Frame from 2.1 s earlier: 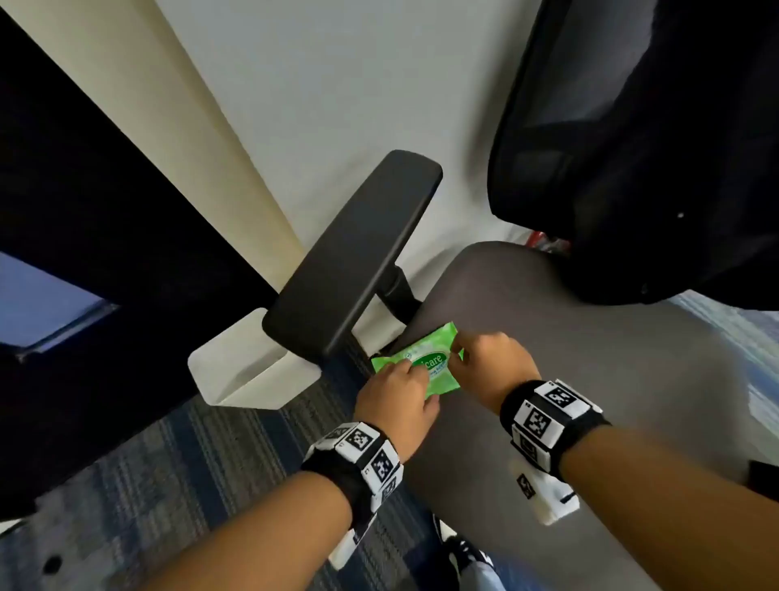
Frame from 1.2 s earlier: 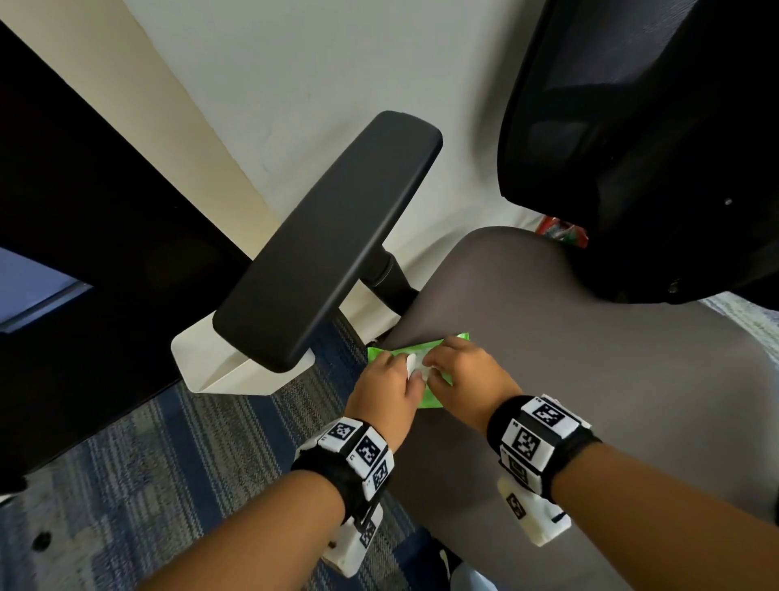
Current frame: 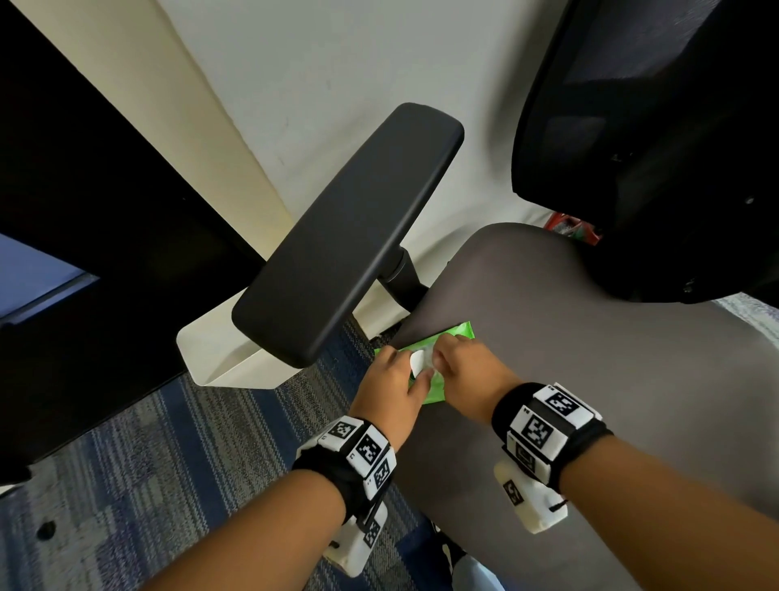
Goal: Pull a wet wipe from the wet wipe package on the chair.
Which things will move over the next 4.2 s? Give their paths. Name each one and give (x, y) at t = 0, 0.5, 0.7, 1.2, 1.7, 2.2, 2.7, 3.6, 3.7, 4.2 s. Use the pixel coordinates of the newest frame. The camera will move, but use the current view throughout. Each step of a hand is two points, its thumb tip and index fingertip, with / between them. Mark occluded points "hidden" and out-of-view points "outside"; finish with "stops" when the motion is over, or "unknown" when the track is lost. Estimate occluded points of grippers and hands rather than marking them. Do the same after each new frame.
green wet wipe package: (430, 361) (429, 360) (429, 363) (428, 365) (430, 367) (431, 368) (434, 371) (404, 392) stops
white wet wipe: hidden hidden (428, 362) (430, 354) (431, 362) (467, 361) (476, 343) (438, 398) (423, 413) (253, 481)
left hand: (428, 366)/(416, 363) (421, 364)/(413, 361) (421, 365)/(414, 361) (423, 367)/(417, 362) (430, 374)/(417, 364) (436, 391)/(440, 358) (435, 406)/(454, 364) (413, 406)/(404, 380) (405, 407)/(400, 360) (243, 434)/(224, 465)
right hand: (448, 370)/(440, 373) (432, 360)/(431, 362) (434, 354)/(434, 360) (428, 356)/(437, 355) (434, 350)/(440, 369) (455, 337)/(455, 339) (471, 319)/(480, 332) (414, 376)/(418, 375) (391, 391)/(394, 392) (180, 445)/(226, 427)

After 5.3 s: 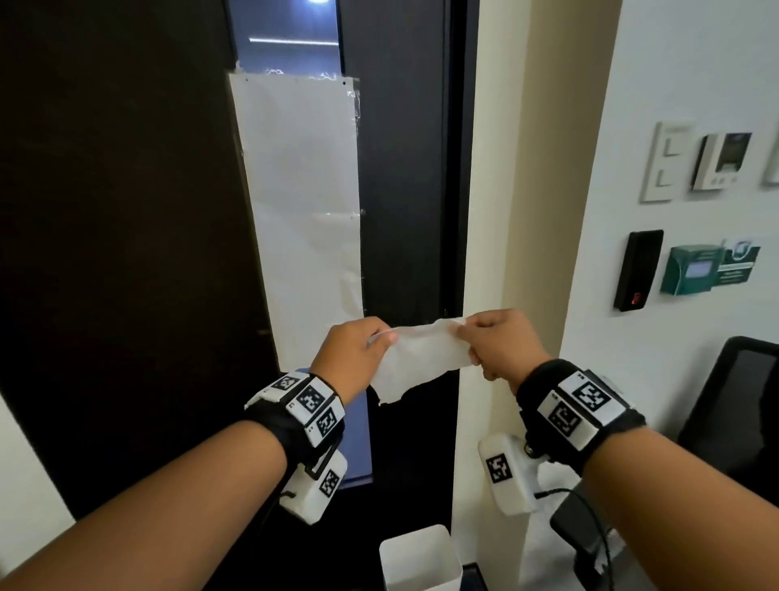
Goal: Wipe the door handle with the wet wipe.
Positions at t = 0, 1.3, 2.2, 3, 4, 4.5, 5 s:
white wet wipe: (417, 357) (448, 332) (430, 334) (429, 341) (430, 341) (428, 338) (428, 333)
left hand: (392, 330)/(388, 345) (436, 333)/(435, 336) (402, 317)/(400, 285) stops
right hand: (462, 325)/(457, 340) (460, 301)/(455, 305) (425, 327)/(424, 322) (436, 337)/(428, 329) (438, 338)/(429, 318) (442, 363)/(427, 341) (432, 351)/(423, 335)

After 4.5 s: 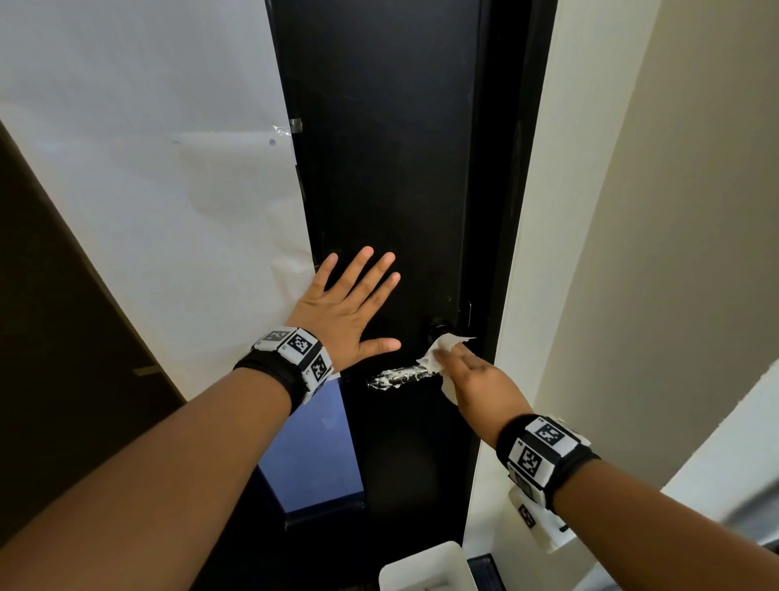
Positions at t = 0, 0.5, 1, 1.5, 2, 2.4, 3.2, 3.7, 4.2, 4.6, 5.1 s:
white wet wipe: (442, 355) (442, 352) (432, 358) (409, 366) (381, 376) (368, 383) (406, 406) (428, 357) (402, 352) (396, 351) (395, 370)
left hand: (398, 341)/(392, 270) (397, 340)/(392, 270) (397, 335)/(392, 271) (394, 331)/(392, 270) (392, 328)/(393, 269) (390, 324)/(393, 270) (385, 321)/(390, 271) (375, 353)/(388, 353) (386, 347)/(377, 371) (383, 349)/(389, 358) (387, 348)/(399, 340)
right hand: (466, 399)/(440, 359) (450, 387)/(434, 355) (434, 395)/(418, 359) (411, 403)/(394, 367) (379, 407)/(367, 376) (375, 421)/(353, 392) (420, 387)/(402, 378) (453, 332)/(433, 328) (425, 325)/(421, 311) (421, 343)/(413, 302) (415, 369)/(406, 329)

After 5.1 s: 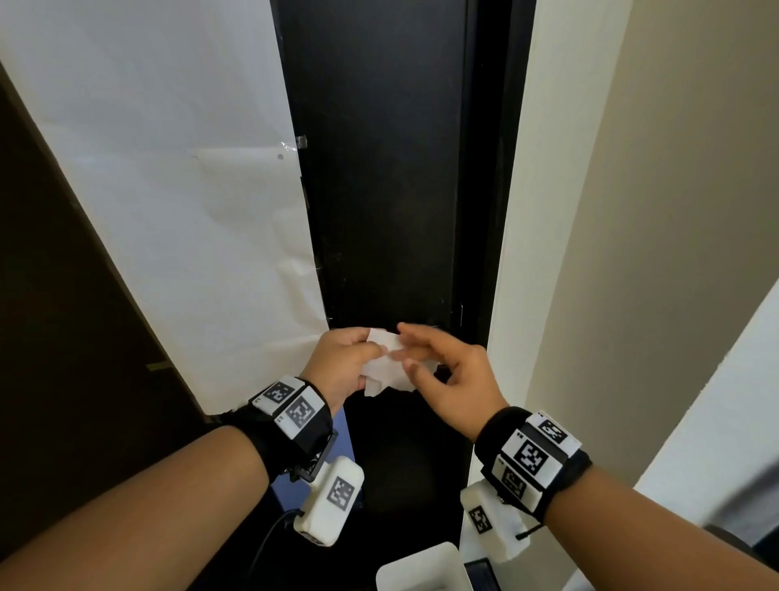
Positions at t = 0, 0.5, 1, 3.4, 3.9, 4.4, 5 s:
white wet wipe: (389, 363) (414, 362) (447, 321) (430, 385) (374, 401) (342, 410) (399, 393)
left hand: (383, 344)/(394, 337) (401, 345)/(394, 323) (393, 344)/(389, 292) (369, 329)/(376, 284) (368, 328)/(375, 283) (366, 327)/(375, 285) (371, 347)/(383, 325)
right hand: (408, 361)/(400, 325) (423, 340)/(420, 345) (449, 323)/(439, 308) (444, 360)/(436, 368) (390, 371)/(380, 375) (352, 376)/(336, 380) (410, 368)/(398, 363)

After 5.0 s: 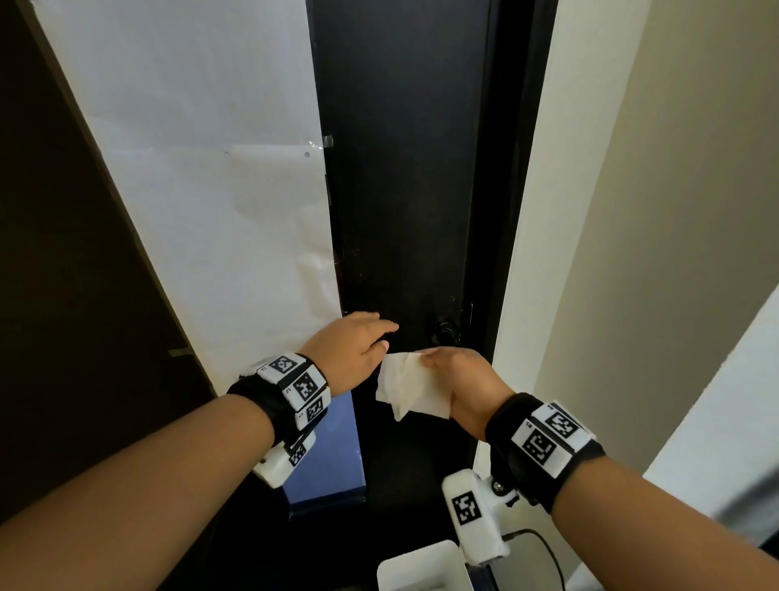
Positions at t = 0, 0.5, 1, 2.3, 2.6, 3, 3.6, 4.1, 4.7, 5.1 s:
white wet wipe: (411, 385) (415, 385) (421, 369) (376, 368) (387, 364) (402, 357) (459, 363) (460, 363) (454, 370) (415, 377)
left hand: (386, 340)/(397, 319) (388, 359)/(393, 364) (410, 359)/(414, 373) (394, 318)/(397, 291) (392, 319)/(398, 292) (395, 319)/(398, 293) (395, 321)/(398, 293) (398, 322)/(397, 294) (396, 321)/(397, 294) (373, 330)/(379, 300)
right hand: (423, 361)/(410, 356) (423, 361)/(428, 361) (416, 343)/(417, 351) (388, 378)/(378, 368) (377, 394)/(380, 398) (418, 363)/(403, 366) (467, 360)/(452, 350) (463, 340)/(454, 346) (459, 359)/(454, 353) (421, 370)/(424, 361)

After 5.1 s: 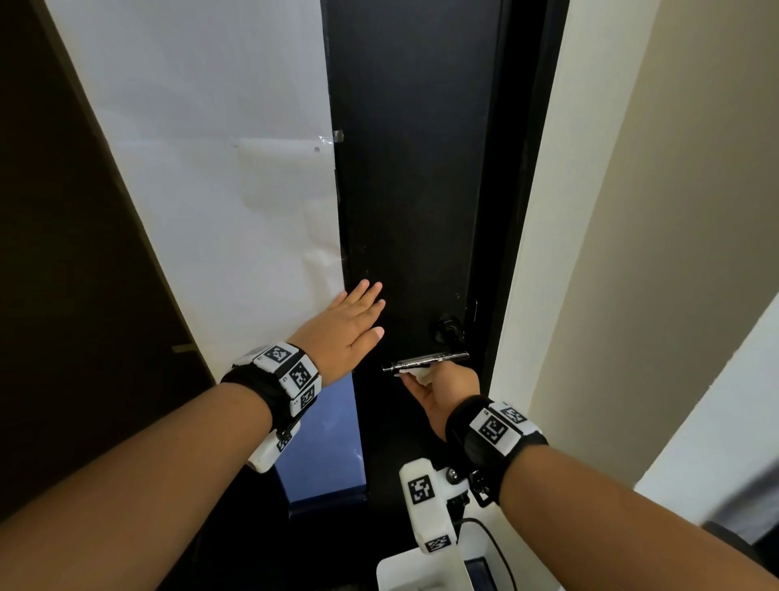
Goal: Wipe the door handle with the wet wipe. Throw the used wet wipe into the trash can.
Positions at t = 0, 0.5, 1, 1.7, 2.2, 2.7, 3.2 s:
white wet wipe: (420, 374) (384, 373) (396, 357) (439, 425) (444, 487) (440, 552) (429, 582)
left hand: (380, 326)/(385, 297) (352, 345)/(359, 313) (366, 349)/(378, 315) (396, 396)/(399, 393) (427, 479)/(426, 469) (431, 563)/(417, 529) outside/(403, 564)
right hand: (426, 367)/(429, 359) (398, 372)/(394, 366) (406, 360)/(400, 350) (451, 405)/(443, 408) (450, 470)/(441, 475) (447, 536)/(444, 541) (441, 568)/(434, 567)

